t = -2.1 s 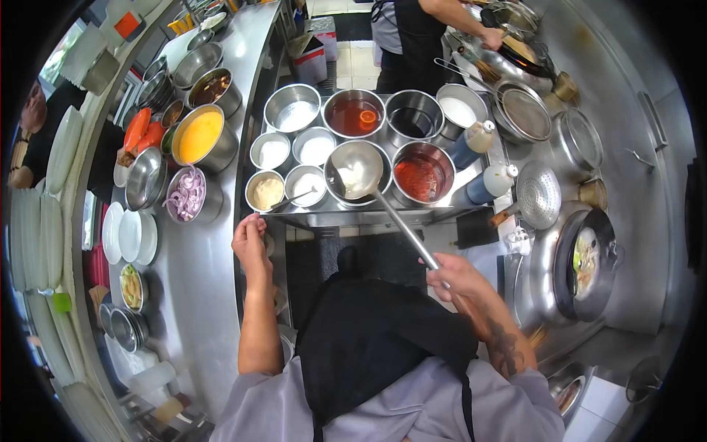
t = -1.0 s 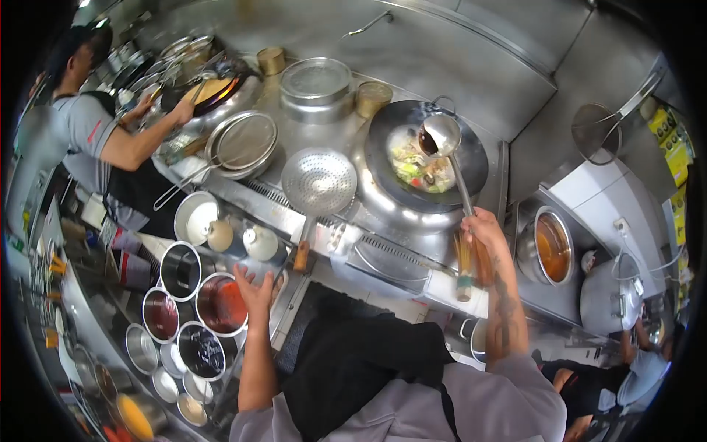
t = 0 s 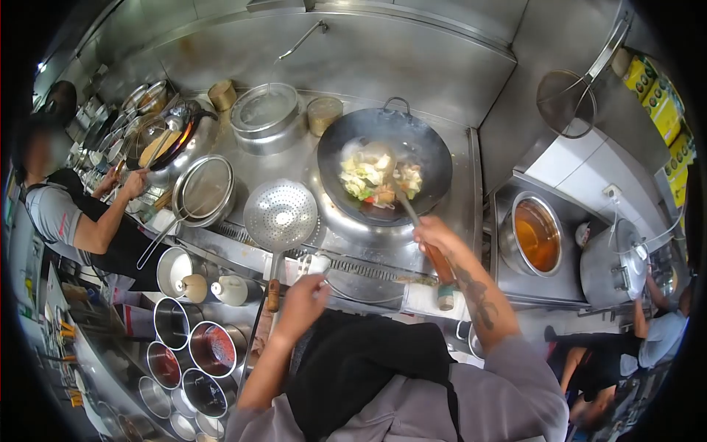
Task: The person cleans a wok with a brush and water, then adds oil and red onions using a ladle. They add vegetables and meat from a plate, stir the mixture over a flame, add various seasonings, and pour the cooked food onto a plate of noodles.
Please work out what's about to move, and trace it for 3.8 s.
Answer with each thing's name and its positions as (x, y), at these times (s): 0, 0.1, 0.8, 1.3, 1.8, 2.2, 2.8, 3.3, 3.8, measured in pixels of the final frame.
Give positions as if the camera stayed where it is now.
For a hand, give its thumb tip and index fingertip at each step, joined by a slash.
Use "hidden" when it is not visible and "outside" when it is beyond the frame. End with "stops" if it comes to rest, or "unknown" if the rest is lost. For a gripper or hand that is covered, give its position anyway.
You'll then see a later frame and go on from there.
long steel ladle with wooden handle: (408, 207) (413, 212) (411, 196) (416, 180) (432, 196) (412, 204) (407, 197) (429, 185) (428, 157)
left hand: (326, 288)/(322, 280) (365, 263)/(362, 247) (399, 219)/(390, 224) (398, 219)/(387, 224) (400, 220)/(390, 226) (397, 221)/(388, 226) (387, 233)/(383, 223) (284, 316)/(270, 305) (316, 341)/(297, 328)
right hand: (417, 230)/(418, 232) (430, 234)/(431, 236) (431, 230)/(432, 220) (424, 202)/(426, 196) (438, 234)/(441, 227) (418, 238)/(418, 235) (430, 238)/(432, 222) (449, 235)/(451, 212) (446, 225)/(446, 201)

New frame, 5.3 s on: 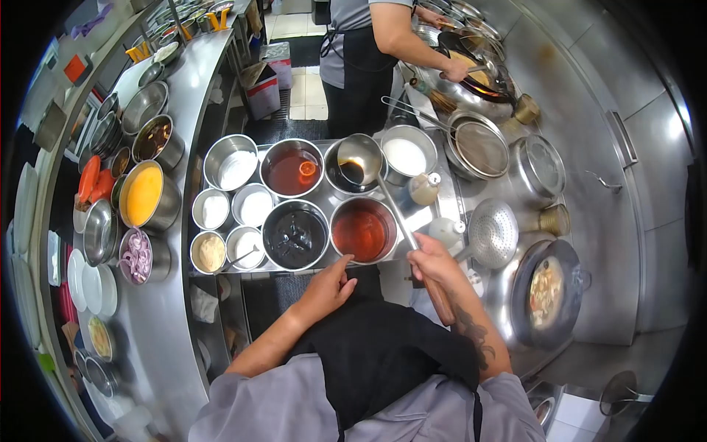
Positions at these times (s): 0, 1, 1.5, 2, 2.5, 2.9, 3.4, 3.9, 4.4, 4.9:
long steel ladle with wooden handle: (394, 210) (417, 207) (432, 213) (571, 299) (564, 347) (554, 329) (550, 331) (555, 329) (558, 335) (559, 358)
left hand: (355, 283)/(352, 257) (361, 280)/(361, 254) (374, 282)/(376, 256) (425, 302)/(436, 280) (480, 342)/(493, 327) (533, 350)/(546, 340) (539, 335)/(535, 331) stops
right hand: (409, 255)/(401, 240) (430, 266)/(421, 245) (453, 270)/(441, 253) (549, 341)/(552, 325) (547, 362)/(548, 357) (543, 344)/(541, 343) (533, 351)/(533, 349) (534, 359)/(540, 354) (541, 357)/(543, 353) (535, 387)/(545, 381)

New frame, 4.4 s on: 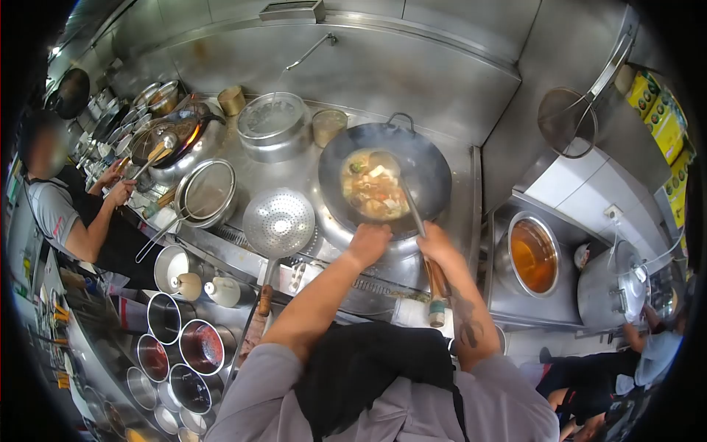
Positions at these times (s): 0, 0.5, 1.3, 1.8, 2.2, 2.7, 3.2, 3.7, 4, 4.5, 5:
long steel ladle with wooden handle: (411, 204) (450, 208) (279, 203) (201, 267) (194, 265) stops
left hand: (393, 234)/(386, 237) (392, 235)/(385, 236) (145, 266)/(143, 260) (187, 280)/(175, 267) (191, 280)/(179, 268) (193, 279)/(180, 269) (191, 277)/(180, 270) (192, 276)/(185, 271) (191, 253)/(191, 250) (186, 270)/(183, 262) (193, 282)/(181, 270)
right hand: (423, 240)/(425, 231) (464, 257)/(468, 237) (325, 266)/(316, 250) (225, 288)/(224, 286) (217, 289)/(217, 287) stops

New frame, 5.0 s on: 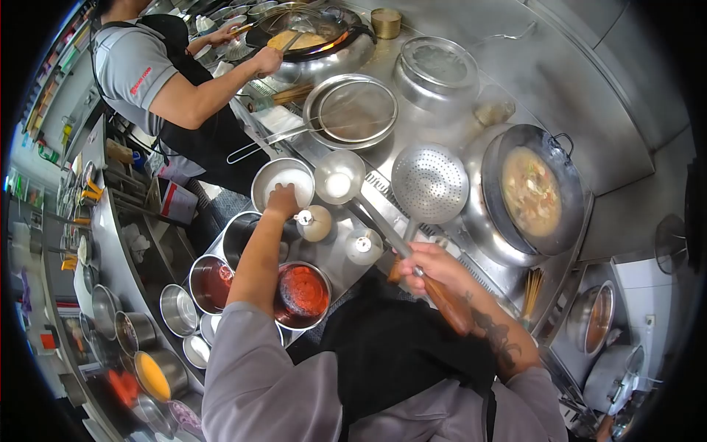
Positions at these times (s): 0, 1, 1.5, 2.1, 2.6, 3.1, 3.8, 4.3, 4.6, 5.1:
long steel ladle with wooden handle: (380, 221) (380, 220) (385, 221) (388, 222) (387, 217) (385, 214) (393, 216) (449, 234) (521, 241) (581, 259)
left hand: (302, 209)/(290, 189) (302, 204)/(293, 195) (332, 185)/(332, 179) (295, 210)/(288, 196) (299, 210)/(290, 202) (299, 210)/(291, 201) (328, 175)/(326, 175) (376, 177)/(380, 169) (462, 174)/(461, 164) (507, 222)/(502, 197)
right hand: (406, 263)/(409, 264) (405, 265)/(409, 264) (408, 263)/(409, 263) (411, 258)/(412, 259) (410, 257)/(402, 252) (412, 254)/(413, 254) (421, 257)/(423, 257) (469, 274)/(469, 272) (539, 282)/(527, 274) (572, 283)/(572, 281)

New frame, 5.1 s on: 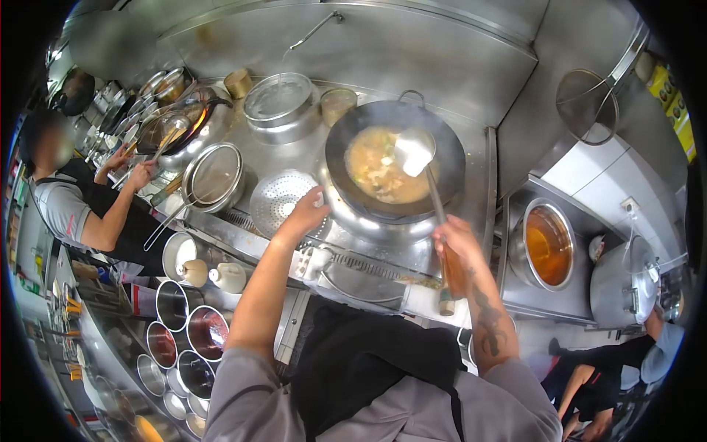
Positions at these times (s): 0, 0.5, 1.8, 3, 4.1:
long steel ladle with wooden handle: (435, 199) (415, 192) (404, 197) (434, 186) (424, 207)
left hand: (328, 208)/(322, 187) (312, 226)/(303, 206) (285, 221)/(272, 196) (291, 226)/(288, 205) (282, 218)/(271, 196)
right hand: (437, 229)/(437, 228) (423, 222)/(421, 222) (406, 235)/(408, 233) (439, 226)/(446, 214) (427, 240)/(424, 237)

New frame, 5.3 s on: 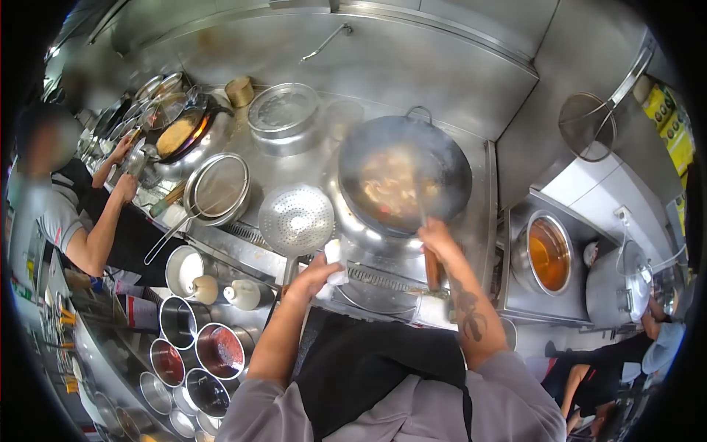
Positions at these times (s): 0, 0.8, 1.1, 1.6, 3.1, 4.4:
long steel ladle with wooden handle: (421, 202) (442, 220) (417, 214) (445, 224) (465, 244) (454, 235)
black wok with loop handles: (404, 175) (407, 174) (410, 172) (410, 188) stops
small folded white cloth: (335, 263) (385, 225) (387, 226) (393, 242) (393, 241) (387, 240)
left hand: (343, 268)/(344, 254) (391, 216)/(396, 218) (397, 215)/(395, 219) (401, 233)/(402, 233) (401, 233)/(401, 233) (394, 235)/(395, 234)
right hand: (422, 231)/(420, 230) (447, 260)/(451, 248) (435, 260)/(439, 240) (479, 275)/(478, 250) (501, 287)/(493, 263) (495, 276)/(486, 253)

